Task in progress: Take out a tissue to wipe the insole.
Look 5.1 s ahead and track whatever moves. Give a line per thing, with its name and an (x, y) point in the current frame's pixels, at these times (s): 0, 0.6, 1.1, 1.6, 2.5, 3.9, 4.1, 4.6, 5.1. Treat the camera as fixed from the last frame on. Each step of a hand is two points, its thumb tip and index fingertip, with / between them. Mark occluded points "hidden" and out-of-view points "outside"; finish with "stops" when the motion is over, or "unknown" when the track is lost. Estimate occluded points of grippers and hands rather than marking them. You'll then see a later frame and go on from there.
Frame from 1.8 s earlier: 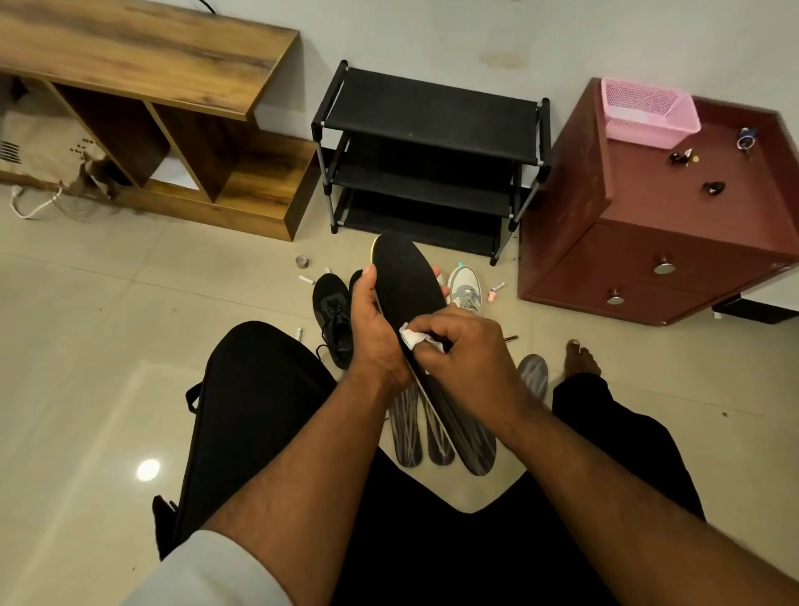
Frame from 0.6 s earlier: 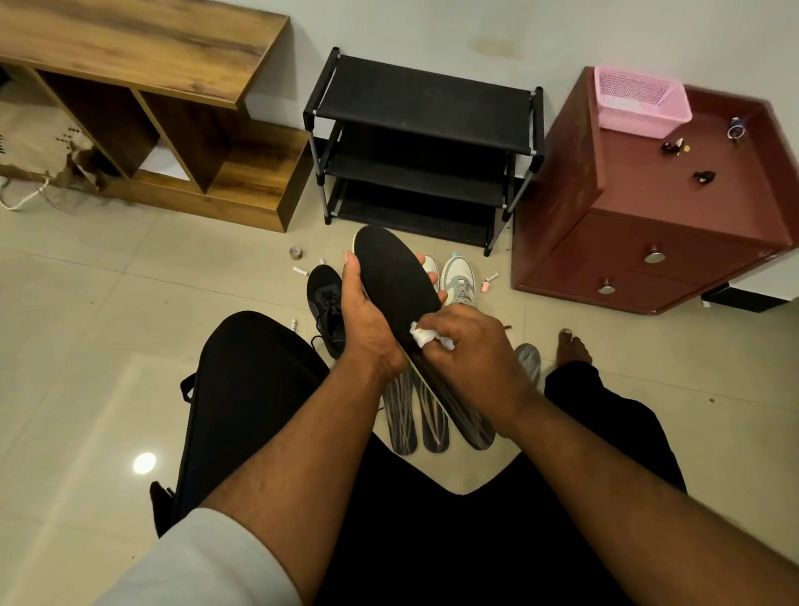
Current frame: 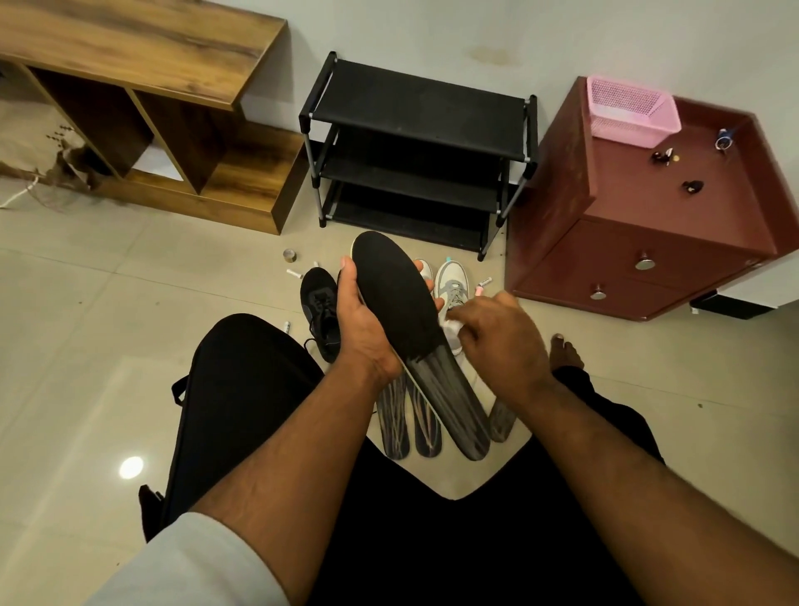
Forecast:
black insole: (421, 344) (419, 342) (414, 342) (412, 339) (416, 351) (433, 359) (428, 352) (422, 346) (411, 338)
white tissue: (452, 330) (438, 334) (424, 339) (412, 352) (400, 317) (409, 232) (421, 256) (436, 329) (441, 391)
left hand: (350, 257)/(413, 260) (349, 258)/(417, 261) (345, 256)/(410, 261) (342, 255)/(409, 258) (356, 256)/(430, 266) (393, 256)/(445, 262) (383, 257)/(437, 262) (375, 255)/(426, 265) (357, 256)/(411, 258)
right hand: (456, 324)/(446, 312) (441, 339)/(434, 325) (429, 342)/(422, 331) (416, 355)/(407, 343) (406, 321)/(396, 313) (422, 225)/(406, 220) (437, 252)/(420, 247) (444, 324)/(429, 316) (442, 385)/(430, 380)

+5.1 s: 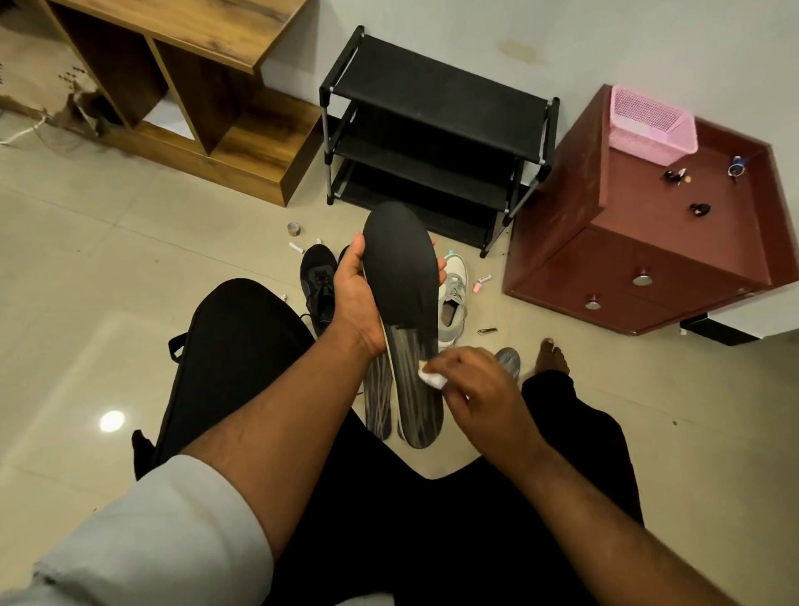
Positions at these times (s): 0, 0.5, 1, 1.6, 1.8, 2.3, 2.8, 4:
black insole: (408, 322) (407, 278) (400, 270) (392, 269) (399, 269) (409, 274) (421, 276) (434, 269)
white tissue: (432, 376) (448, 304) (417, 308) (412, 361) (413, 310) (408, 350) (429, 249) (391, 320)
left hand: (365, 236)/(418, 245) (386, 233)/(459, 264) (362, 232)/(446, 251) (348, 235)/(420, 245) (358, 234)/(426, 248) (385, 236)/(437, 263) (407, 259)/(436, 272) (409, 259)/(445, 280)
right hand: (433, 371)/(422, 365) (440, 306)/(444, 290) (425, 303)/(417, 297) (421, 357)/(406, 344) (421, 309)/(410, 295) (417, 347)/(400, 334) (439, 244)/(427, 242) (397, 318)/(389, 305)

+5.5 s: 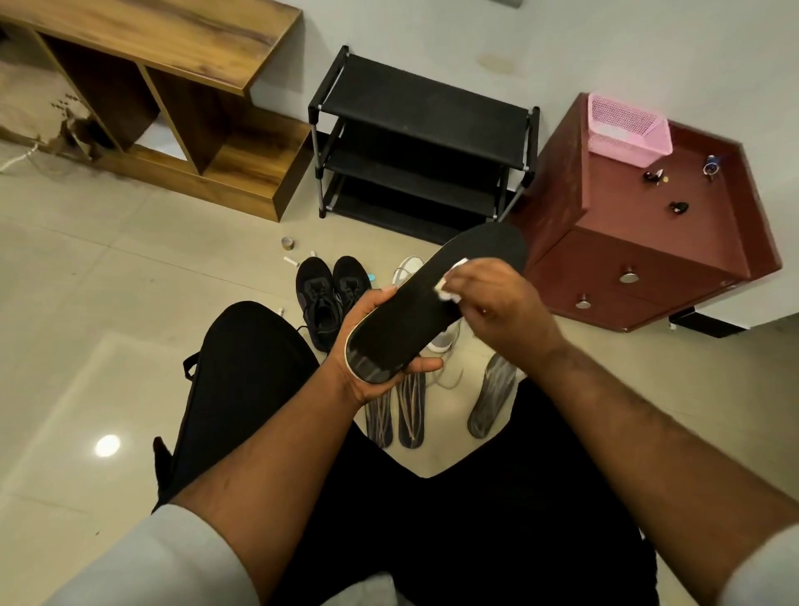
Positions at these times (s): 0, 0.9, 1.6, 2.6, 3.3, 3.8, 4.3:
black insole: (427, 302) (443, 280) (433, 301) (430, 299) (406, 299) (386, 289) (379, 292)
white tissue: (447, 289) (411, 311) (380, 370) (425, 344) (408, 359) (418, 365) (428, 352)
left hand: (406, 287)/(436, 296) (394, 292)/(433, 297) (398, 296)/(428, 295) (387, 300)/(411, 282) (398, 306)/(439, 299) (364, 281)/(431, 300) (347, 276)/(425, 303)
right hand: (461, 294)/(445, 284) (422, 316)/(413, 305) (390, 375)/(381, 358) (415, 345)/(414, 328) (402, 355)/(395, 345) (415, 353)/(410, 345) (419, 341)/(418, 335)

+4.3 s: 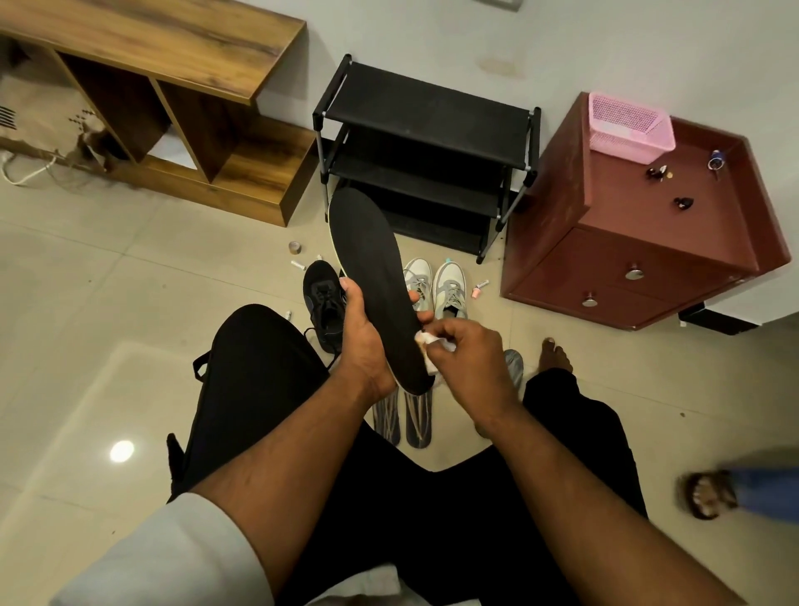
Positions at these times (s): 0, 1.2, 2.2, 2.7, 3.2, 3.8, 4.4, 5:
black insole: (382, 289) (396, 286) (410, 306) (399, 314) (414, 339) (414, 335) (409, 339) (414, 333)
white tissue: (431, 346) (403, 331) (426, 307) (409, 324) (426, 319) (434, 291) (388, 317) (410, 251)
left hand: (351, 273)/(427, 299) (363, 274)/(434, 298) (396, 288)/(440, 294) (379, 272)/(433, 287) (397, 302)/(440, 289) (365, 269)/(427, 275) (366, 270)/(433, 289) (361, 259)/(428, 270)
right hand: (422, 335)/(421, 330) (397, 319)/(392, 312) (427, 292)/(423, 289) (404, 320)/(398, 310) (422, 314)/(417, 302) (433, 283)/(435, 275) (385, 316)/(379, 301) (410, 242)/(409, 233)

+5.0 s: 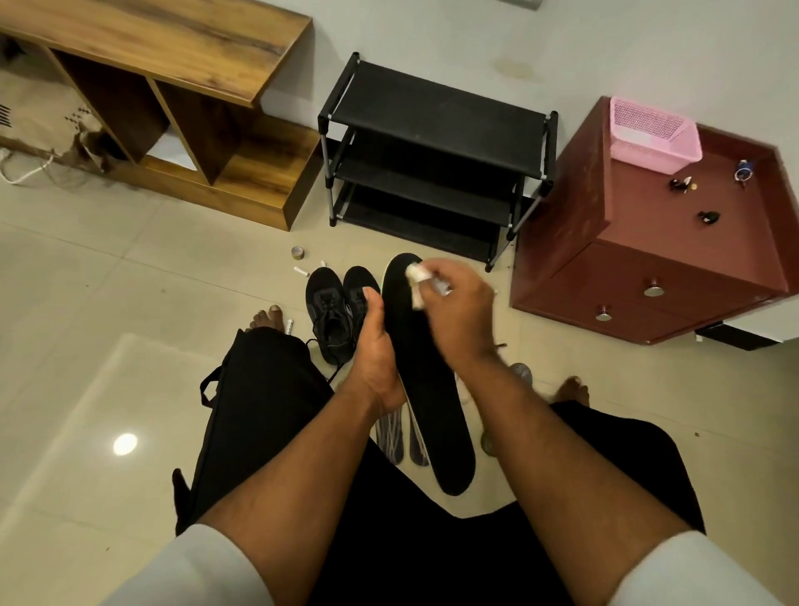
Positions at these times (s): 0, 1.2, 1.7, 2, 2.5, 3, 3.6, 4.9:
black insole: (423, 370) (447, 350) (429, 344) (415, 339) (384, 316) (384, 314) (426, 346) (422, 329)
white tissue: (421, 281) (418, 284) (429, 292) (432, 353) (452, 411) (473, 361) (424, 267) (451, 402)
left hand: (367, 289)/(440, 299) (397, 274)/(453, 287) (375, 271)/(439, 277) (357, 274)/(422, 272) (314, 276)/(367, 260) (313, 275)/(365, 262) (383, 274)/(433, 283) (403, 277)/(417, 294)
right hand: (421, 272)/(419, 261) (428, 279)/(416, 274) (439, 289)/(426, 285) (444, 351)/(427, 347) (448, 410)/(443, 396) (470, 352)/(465, 347) (429, 261)/(428, 249) (455, 399)/(444, 395)

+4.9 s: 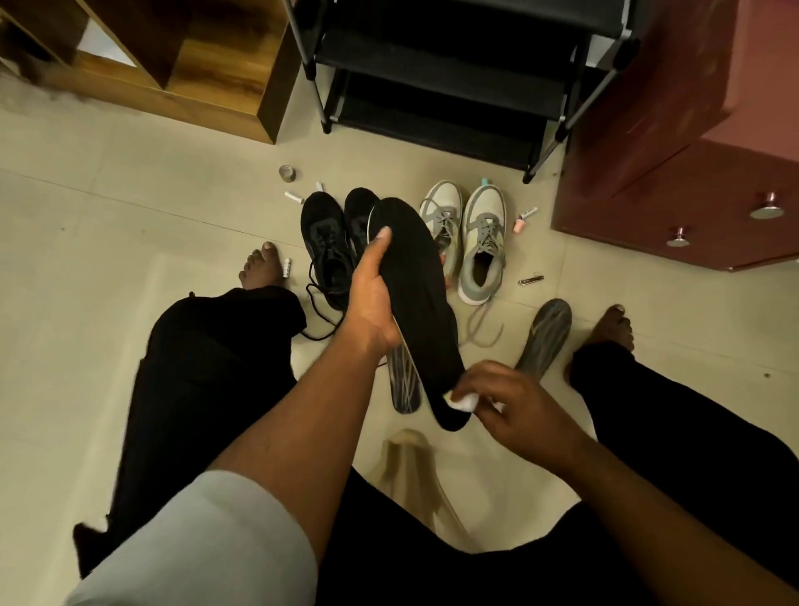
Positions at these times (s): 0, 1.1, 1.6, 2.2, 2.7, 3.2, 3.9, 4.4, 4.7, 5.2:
black insole: (421, 311) (509, 312) (503, 325) (503, 325) (503, 325) (503, 325) (503, 325) hidden hidden hidden
white tissue: (462, 401) (560, 329) (567, 322) (509, 240) (640, 326) (429, 349) (454, 394) (482, 381) (506, 409) (453, 461)
gray streaked insole: (541, 346) (541, 346) (545, 340) (469, 321) (462, 492) (459, 568) (438, 597) (454, 599) (448, 583) (431, 574)
left hand: (395, 231)/(420, 247) (518, 310)/(516, 294) (542, 314)/(548, 319) (492, 184)/(540, 221) (388, 337)/(493, 310) (355, 385)/(481, 371) (317, 355)/(458, 413) (374, 361)/(508, 406) (385, 361)/(514, 384) (370, 355)/(486, 395)
right hand: (467, 397)/(452, 392) (562, 324)/(560, 324) (568, 321)/(565, 315) (507, 228)/(505, 220) (627, 299)/(643, 316) (424, 351)/(399, 319) (464, 402)/(436, 370) (495, 400)/(465, 355) (523, 424)/(490, 382) (467, 484)/(444, 429)

